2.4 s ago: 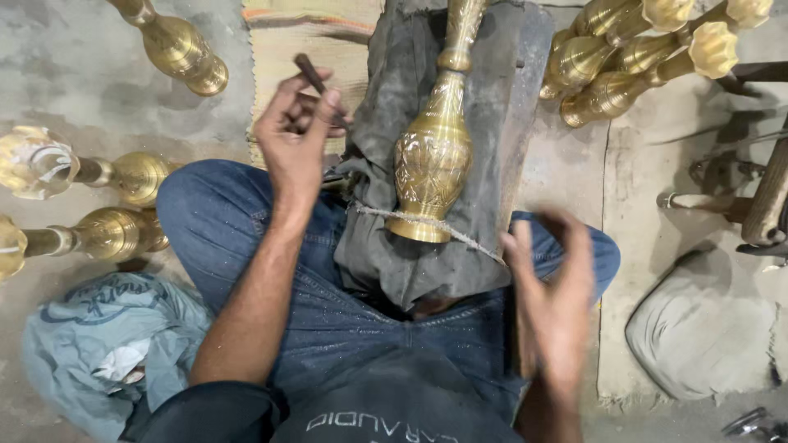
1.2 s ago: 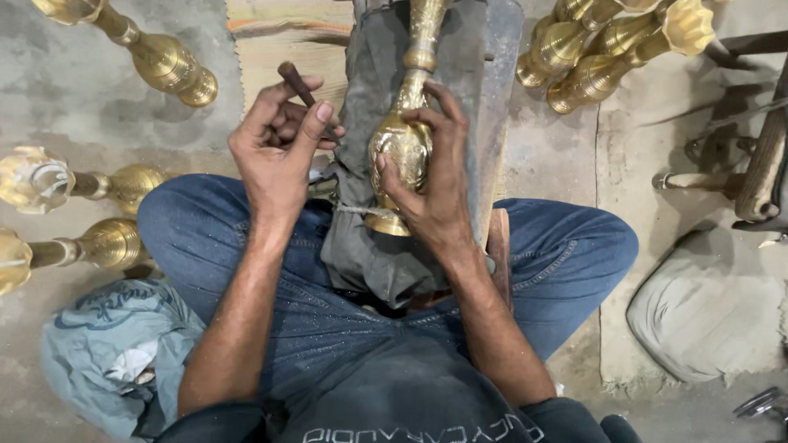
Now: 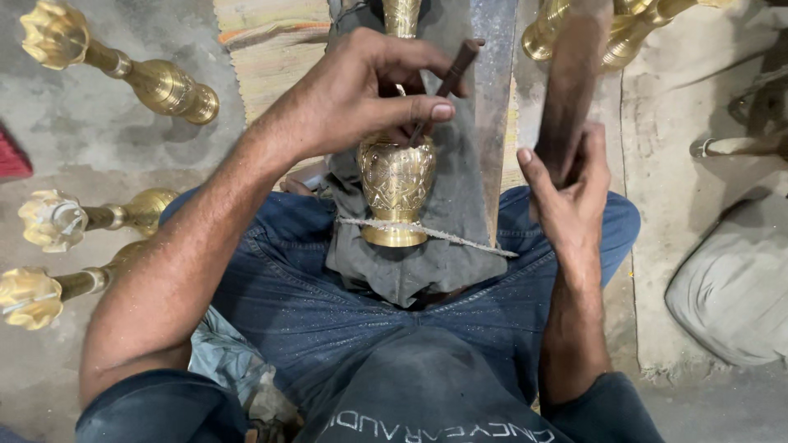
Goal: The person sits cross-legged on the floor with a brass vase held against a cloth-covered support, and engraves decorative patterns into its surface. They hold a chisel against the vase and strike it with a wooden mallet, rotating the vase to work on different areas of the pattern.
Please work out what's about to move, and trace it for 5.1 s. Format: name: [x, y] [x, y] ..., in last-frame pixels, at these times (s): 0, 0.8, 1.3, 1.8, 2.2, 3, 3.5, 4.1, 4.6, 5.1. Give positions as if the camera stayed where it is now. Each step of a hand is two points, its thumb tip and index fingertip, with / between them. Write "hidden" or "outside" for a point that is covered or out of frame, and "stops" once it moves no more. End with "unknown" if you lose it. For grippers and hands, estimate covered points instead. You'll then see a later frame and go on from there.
dark metal chisel: [445, 89] [473, 120] [480, 132] [473, 119] [468, 114] [459, 108] [450, 104] [444, 102] [440, 107] [436, 103]
wooden mallet stick: [569, 98] [632, 128] [560, 145] [583, 118] [560, 115] [550, 105] [569, 92] [543, 80] [557, 85] [604, 63]
left hand: [445, 114]/[459, 81] [463, 145]/[483, 118] [470, 158]/[491, 124] [467, 146]/[485, 111] [465, 141]/[479, 101] [455, 135]/[467, 91] [447, 129]/[454, 87] [443, 125]/[451, 81] [436, 129]/[448, 83] [433, 124]/[445, 84]
right hand: [525, 156]/[559, 148] [548, 150]/[568, 156] [558, 156]/[580, 153] [570, 147]/[582, 156] [556, 151]/[579, 144] [557, 143]/[568, 132] [559, 125]/[580, 117] [561, 114]/[585, 102] [564, 109]/[585, 98] [590, 105]/[595, 92]

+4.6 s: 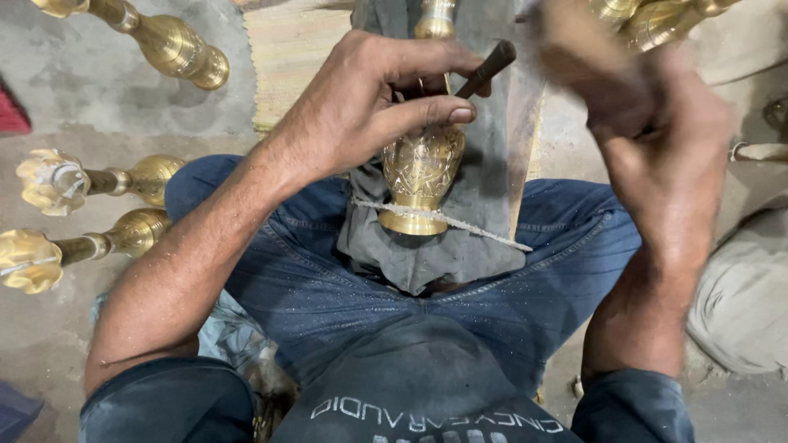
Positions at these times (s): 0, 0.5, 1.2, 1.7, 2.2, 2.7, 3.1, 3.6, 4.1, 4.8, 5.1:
dark metal chisel: [469, 86] [465, 82] [452, 77] [434, 80] [389, 75] [388, 88] [384, 88] [385, 84] [396, 75] [400, 67] [398, 66]
wooden mallet stick: [598, 71] [655, 50] [655, 37] [630, 20] outside outside [290, 3] [367, 15] [361, 14] hidden hidden
left hand: [463, 111]/[480, 61] [461, 105]/[477, 62] [447, 106]/[454, 60] [433, 108]/[434, 61] [417, 85]/[397, 73] [413, 92]/[386, 97] [408, 92]/[383, 87] [407, 89]/[379, 80] [418, 83]/[391, 58] [424, 83]/[400, 69] [422, 84]/[398, 64]
right hand: [597, 99]/[622, 88] [627, 96]/[636, 82] [606, 81]/[644, 78] [586, 56]/[636, 59] [557, 13]/outside [549, 16]/outside [559, 29]/[582, 9] [572, 37]/[594, 23] [580, 41]/[600, 30] [583, 51]/[602, 44] [585, 54]/[604, 46]

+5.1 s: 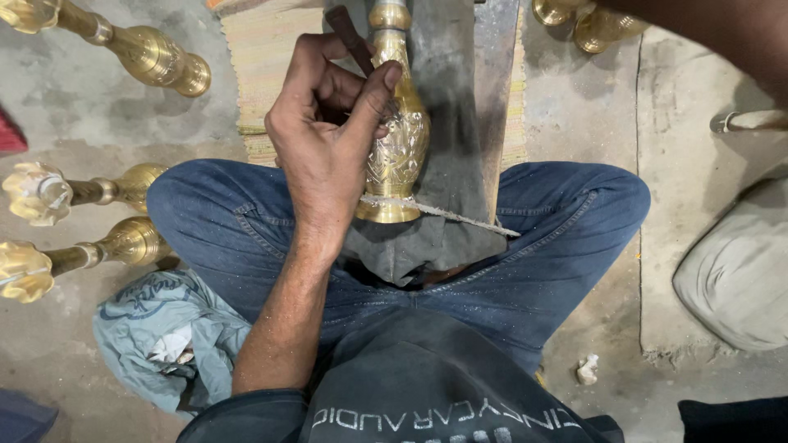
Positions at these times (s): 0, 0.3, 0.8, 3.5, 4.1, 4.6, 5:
dark metal chisel: [363, 58] [368, 57] [377, 51] [415, 60] [415, 66] [410, 82] [405, 84]
left hand: [389, 75]/[363, 56] [393, 73]/[368, 60] [402, 67]/[382, 40] [422, 87]/[415, 44] [426, 95]/[417, 47] [420, 109]/[402, 66] [420, 110]/[402, 67]

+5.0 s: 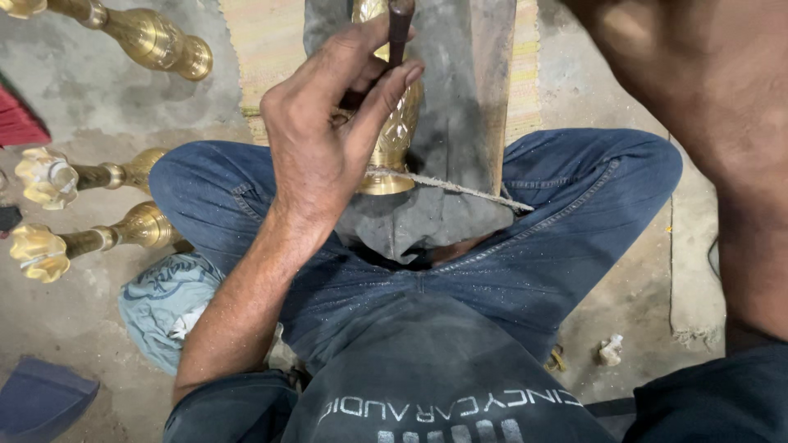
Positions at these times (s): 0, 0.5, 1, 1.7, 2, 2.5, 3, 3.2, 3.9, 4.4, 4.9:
dark metal chisel: [396, 49] [398, 59] [397, 63] [396, 73] [392, 81] [371, 82] [438, 51] [442, 52] [461, 49] [463, 57] [466, 64]
wooden mallet stick: hidden [499, 21] [487, 20] [523, 23] [474, 35] [496, 42] [555, 61] [557, 71] [590, 69] [629, 92] [575, 95]
left hand: [414, 78]/[391, 30] [411, 84]/[389, 41] [414, 85]/[391, 52] [410, 91]/[386, 62] [411, 93]/[383, 76] [384, 81]/[358, 63] [433, 86]/[430, 36] [438, 84]/[451, 32] [449, 78]/[451, 44] [454, 87]/[437, 58] [460, 93]/[438, 65]
right hand: [600, 14]/outside [584, 20]/outside [596, 32]/[606, 17] [600, 29]/[601, 15] [596, 30]/[602, 27] [629, 56]/[646, 17] [537, 98]/[572, 52] [547, 105]/[577, 64] [570, 99]/[596, 83] [569, 108]/[596, 101] [569, 124]/[599, 113]

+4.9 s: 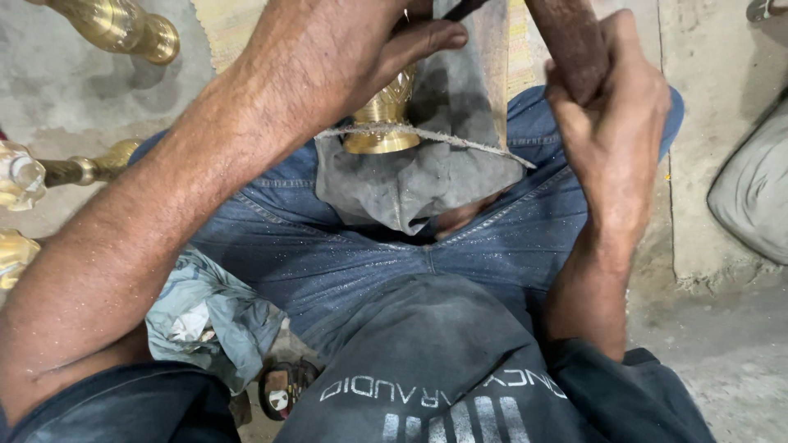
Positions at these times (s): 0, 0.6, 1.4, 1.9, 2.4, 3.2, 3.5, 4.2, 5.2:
dark metal chisel: [458, 11] [461, 26] [468, 42] [471, 57] [475, 69] [469, 87] [443, 44] [419, 31] [424, 38]
wooden mallet stick: [570, 43] [616, 58] [628, 61] [666, 85] [666, 73] [587, 112] [698, 41] outside outside
left hand: [455, 43]/[427, 16] [454, 60]/[444, 17] [460, 70]/[479, 14] [456, 91]/[477, 38] [461, 97]/[489, 50] [456, 107]/[479, 72] [434, 79]/[447, 24] [420, 62]/[417, 19] [421, 74]/[417, 21]
right hand: [565, 75]/[596, 59] [561, 82]/[594, 65] [555, 72]/[610, 49] [564, 79]/[602, 70] [578, 76]/[604, 71] [572, 76]/[582, 88] [614, 27]/[665, 15] [629, 17]/outside [612, 49]/outside

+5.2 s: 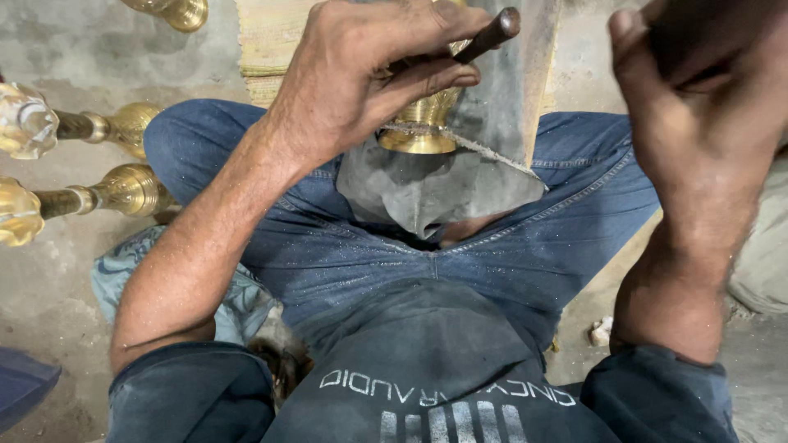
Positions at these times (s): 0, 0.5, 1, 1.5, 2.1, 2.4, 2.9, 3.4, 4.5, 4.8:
engraved brass vase: [425, 103] [425, 103] [425, 103] [425, 103] [425, 103] [425, 103] [410, 35] [422, 25] [412, 39] [412, 39]
dark metal chisel: [473, 48] [472, 66] [447, 76] [458, 73] [448, 90] [450, 81] [370, 44] [378, 29] outside outside
wooden mallet stick: [708, 37] [603, 34] [575, 51] [642, 32] [589, 60] [633, 16] outside outside outside outside
left hand: [463, 82]/[470, 31] [449, 96]/[468, 43] [444, 93]/[450, 49] [444, 100]/[454, 52] [446, 110]/[452, 61] [433, 104]/[441, 63] [375, 56]/[368, 32] [393, 47]/[386, 17] outside outside
right hand: [643, 86]/[675, 32] [638, 82]/[664, 61] [643, 85]/[655, 46] [654, 73]/[672, 41] [658, 91]/[674, 64] [623, 64]/[664, 42] [419, 78]/outside [455, 75]/outside outside outside

